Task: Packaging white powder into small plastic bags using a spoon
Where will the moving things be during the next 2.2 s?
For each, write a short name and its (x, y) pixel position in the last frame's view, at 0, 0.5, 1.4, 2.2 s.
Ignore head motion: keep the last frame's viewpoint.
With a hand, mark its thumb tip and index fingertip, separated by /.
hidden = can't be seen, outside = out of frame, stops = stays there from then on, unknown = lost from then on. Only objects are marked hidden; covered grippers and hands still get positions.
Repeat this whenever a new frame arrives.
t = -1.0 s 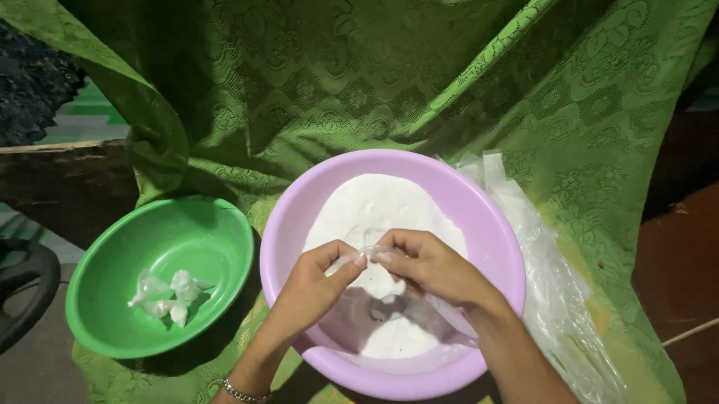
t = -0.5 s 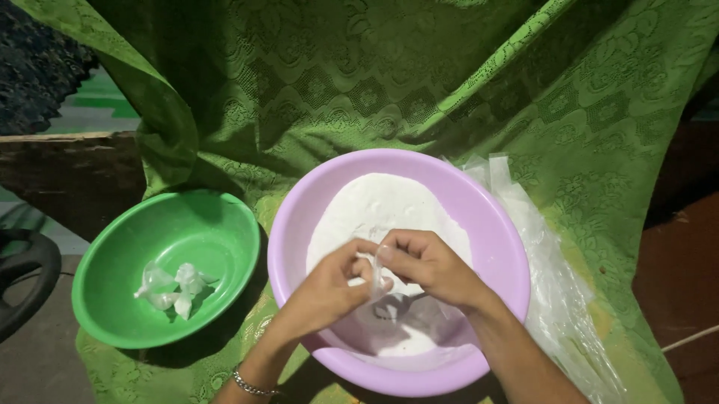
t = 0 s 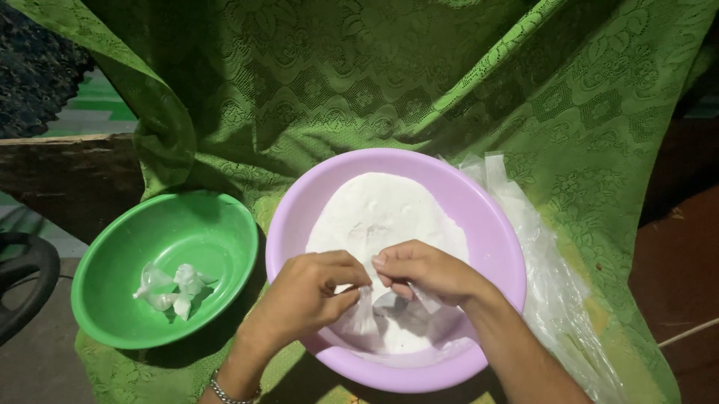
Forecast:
small clear plastic bag of white powder: (368, 294) (358, 273) (362, 280) (365, 279)
left hand: (361, 293)/(369, 289) (358, 261)/(358, 268) (364, 257)/(372, 252) (348, 256)/(354, 248)
right hand: (372, 266)/(387, 289) (366, 255)/(362, 268) (369, 262)/(373, 260) (372, 274)/(377, 276)

